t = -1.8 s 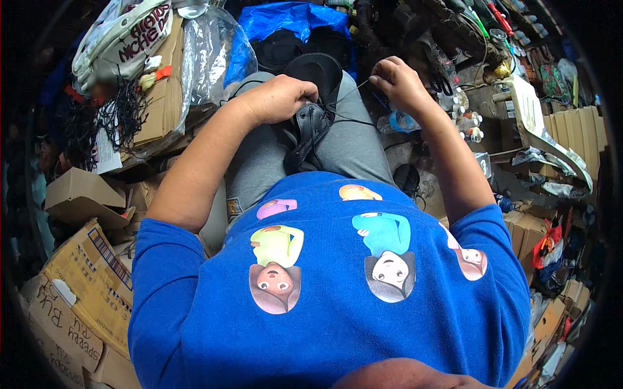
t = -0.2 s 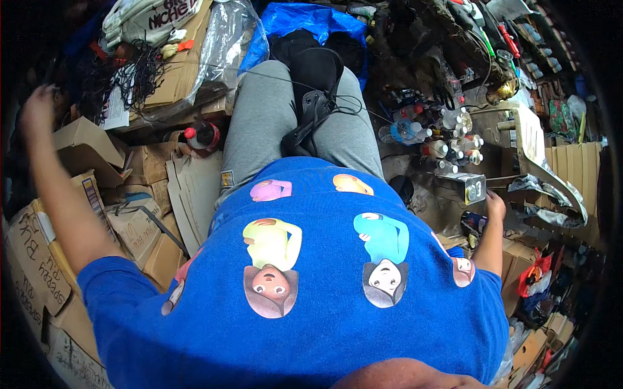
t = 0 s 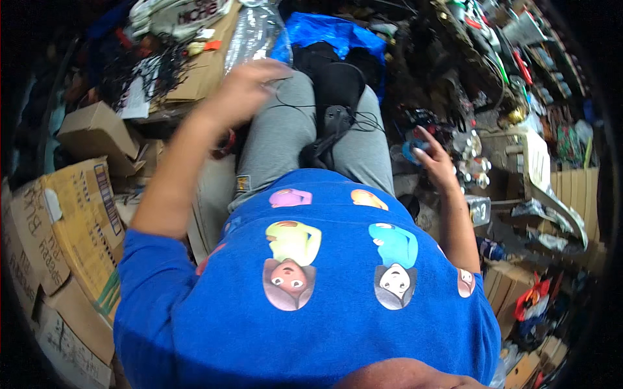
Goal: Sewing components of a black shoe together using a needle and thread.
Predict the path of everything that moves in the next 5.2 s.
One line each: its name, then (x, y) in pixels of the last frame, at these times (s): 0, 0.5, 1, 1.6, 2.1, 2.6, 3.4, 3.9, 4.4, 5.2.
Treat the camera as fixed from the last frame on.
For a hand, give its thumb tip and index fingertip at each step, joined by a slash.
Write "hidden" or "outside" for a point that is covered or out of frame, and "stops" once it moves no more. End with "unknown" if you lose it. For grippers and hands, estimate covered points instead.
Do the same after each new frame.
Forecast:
black shoe: (336, 113) (336, 113) (334, 118) (331, 117) (331, 118) (331, 114) (332, 105) (332, 105) (348, 112) (334, 124)
black sewing thread: (362, 121) (359, 117) (362, 120) (355, 116) (350, 115) (345, 113) (355, 113) (369, 115) stops
left hand: (254, 87)/(270, 68) (240, 90)/(236, 94) (350, 99)/(357, 76) (345, 107)/(349, 104) (334, 109)/(348, 107) (335, 96)/(347, 85) (276, 51)/(267, 74) (309, 113)/(304, 84) (336, 148)/(335, 132) (358, 106)/(361, 89)
right hand: (420, 157)/(423, 137) (406, 133)/(410, 139) (380, 113)/(379, 105) (364, 117)/(359, 107) (364, 121)/(360, 120) (348, 112)/(349, 107) (407, 85)/(407, 107) (399, 109)/(401, 82) (368, 104)/(378, 109) (373, 130)/(384, 133)

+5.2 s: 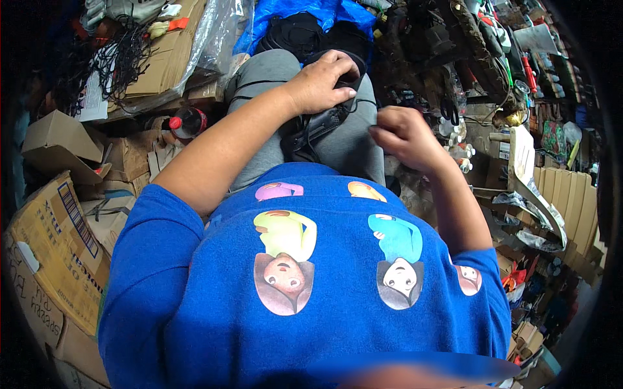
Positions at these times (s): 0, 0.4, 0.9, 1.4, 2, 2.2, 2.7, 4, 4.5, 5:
black sewing thread: (362, 101) (352, 113) (351, 112) (358, 111) (356, 108) (348, 103) (282, 78) (335, 102) stops
left hand: (351, 96)/(356, 76) (347, 90)/(356, 81) (338, 91)/(353, 89) (338, 99)/(361, 93) (335, 96)/(358, 91) (334, 93)/(354, 80) (234, 32)/(242, 23) (319, 94)/(332, 92) (318, 102)/(324, 92) (319, 97)/(315, 91)
right hand: (370, 128)/(380, 131) (371, 122)/(361, 108) (363, 120)/(357, 108) (368, 116)/(361, 108) (366, 113)/(356, 106) (353, 107)/(351, 99) (357, 124)/(346, 108) (360, 113)/(346, 101) (350, 111)/(347, 99) (351, 107)/(361, 107)

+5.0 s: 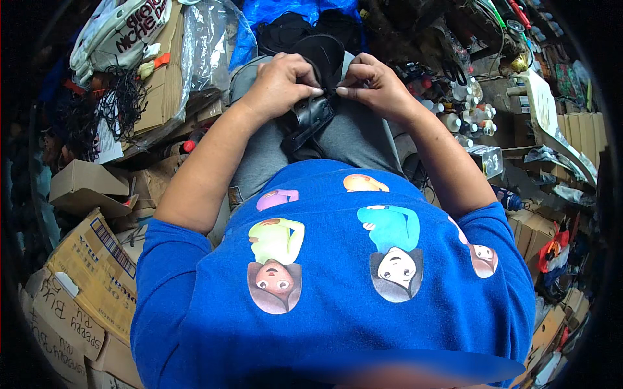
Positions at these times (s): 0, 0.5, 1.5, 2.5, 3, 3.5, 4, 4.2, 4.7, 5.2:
black sewing thread: (331, 92) (357, 93) (335, 84) (359, 97) (344, 92) (327, 81) (347, 78) (337, 76) (332, 80) (325, 79)
left hand: (310, 89)/(305, 85) (313, 87)/(318, 81) (270, 94)/(282, 87) (72, 119)/(65, 114) (285, 92)/(289, 86) (260, 88)/(255, 92) (300, 77)/(301, 50) (318, 76)/(316, 62) (322, 80)/(327, 72) (309, 83)/(322, 74)
right hand: (343, 91)/(354, 89) (375, 111)/(377, 106) (371, 88)/(367, 84) (506, 153)/(508, 145) (361, 97)/(367, 89) (361, 87)/(368, 81) (372, 70)/(364, 60) (350, 71)/(345, 65) (347, 85)/(340, 77) (344, 84)/(339, 83)

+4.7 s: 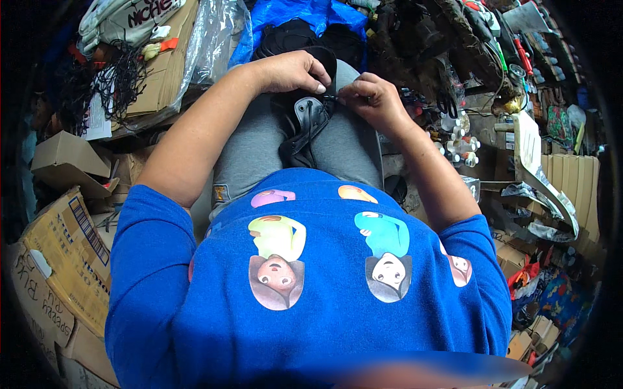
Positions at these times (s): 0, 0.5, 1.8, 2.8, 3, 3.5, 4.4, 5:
black shoe: (310, 107) (311, 108) (308, 101) (324, 105) (315, 122) (315, 117) stops
black sewing thread: (333, 97) (327, 95) (349, 98) (239, 92) (239, 92) (352, 119) (344, 114) (344, 114)
left hand: (322, 94)/(327, 88) (308, 95)/(323, 89) (216, 44)/(225, 59) (313, 129)/(316, 111) (338, 97)/(342, 81) (338, 95)/(344, 78) (323, 102)/(340, 95) (323, 105)/(341, 96)
right hand: (345, 103)/(340, 95) (343, 102)/(339, 101) (400, 99)/(399, 91) (338, 98)/(350, 88) (340, 117)/(355, 109) (371, 126)/(370, 119) (360, 120)/(346, 106) (362, 118)/(348, 106)

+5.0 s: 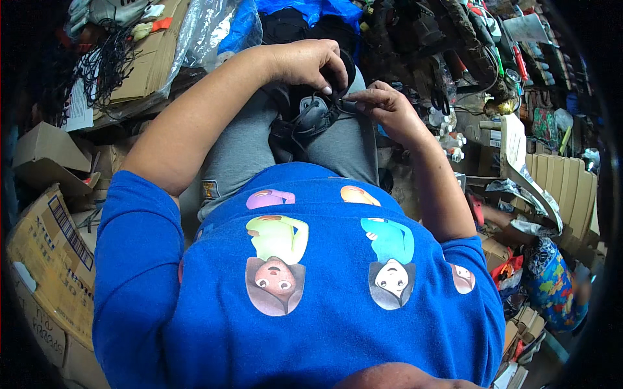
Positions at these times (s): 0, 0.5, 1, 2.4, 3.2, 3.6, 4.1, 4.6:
black sewing thread: (346, 106) (343, 106) (263, 67) (333, 100) (331, 100) (332, 100) (329, 98) (337, 102)
left hand: (324, 95)/(343, 88) (302, 121)/(299, 94) (205, 61)/(213, 54) (299, 92)/(315, 88) (300, 97)/(315, 90) (313, 96)/(317, 88) (315, 98)/(317, 88) (309, 96)/(311, 89)
right hand: (362, 111)/(349, 99) (352, 110)/(347, 98) (355, 120)/(340, 104) (365, 108)/(344, 96) (350, 110)/(343, 97) (348, 109)/(341, 95) (339, 102)/(338, 95) (353, 108)/(354, 103)

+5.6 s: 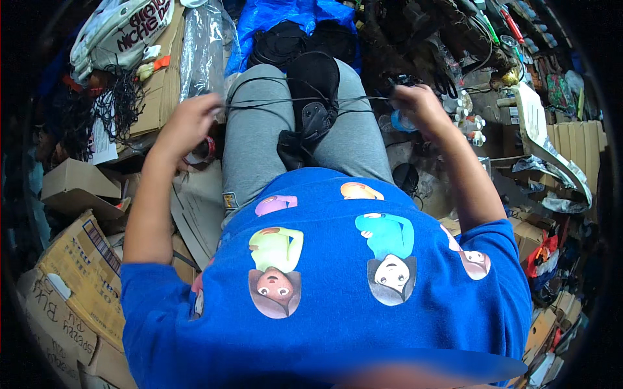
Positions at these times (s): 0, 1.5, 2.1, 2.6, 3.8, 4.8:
black shoe: (312, 107) (312, 107) (315, 110) (315, 112) (309, 107) (321, 97)
black sewing thread: (341, 101) (339, 103) (340, 100) (332, 102) (350, 92) (234, 113)
left hand: (216, 112)/(222, 103) (200, 112)/(204, 114) (328, 99)/(323, 92) (320, 103)/(328, 96) (236, 67)/(242, 88) (309, 141)/(311, 107)
right hand: (397, 103)/(397, 102) (391, 110)/(393, 109) (357, 97)/(350, 92) (350, 112)/(340, 105) (383, 60)/(374, 74) (332, 79)/(334, 53)

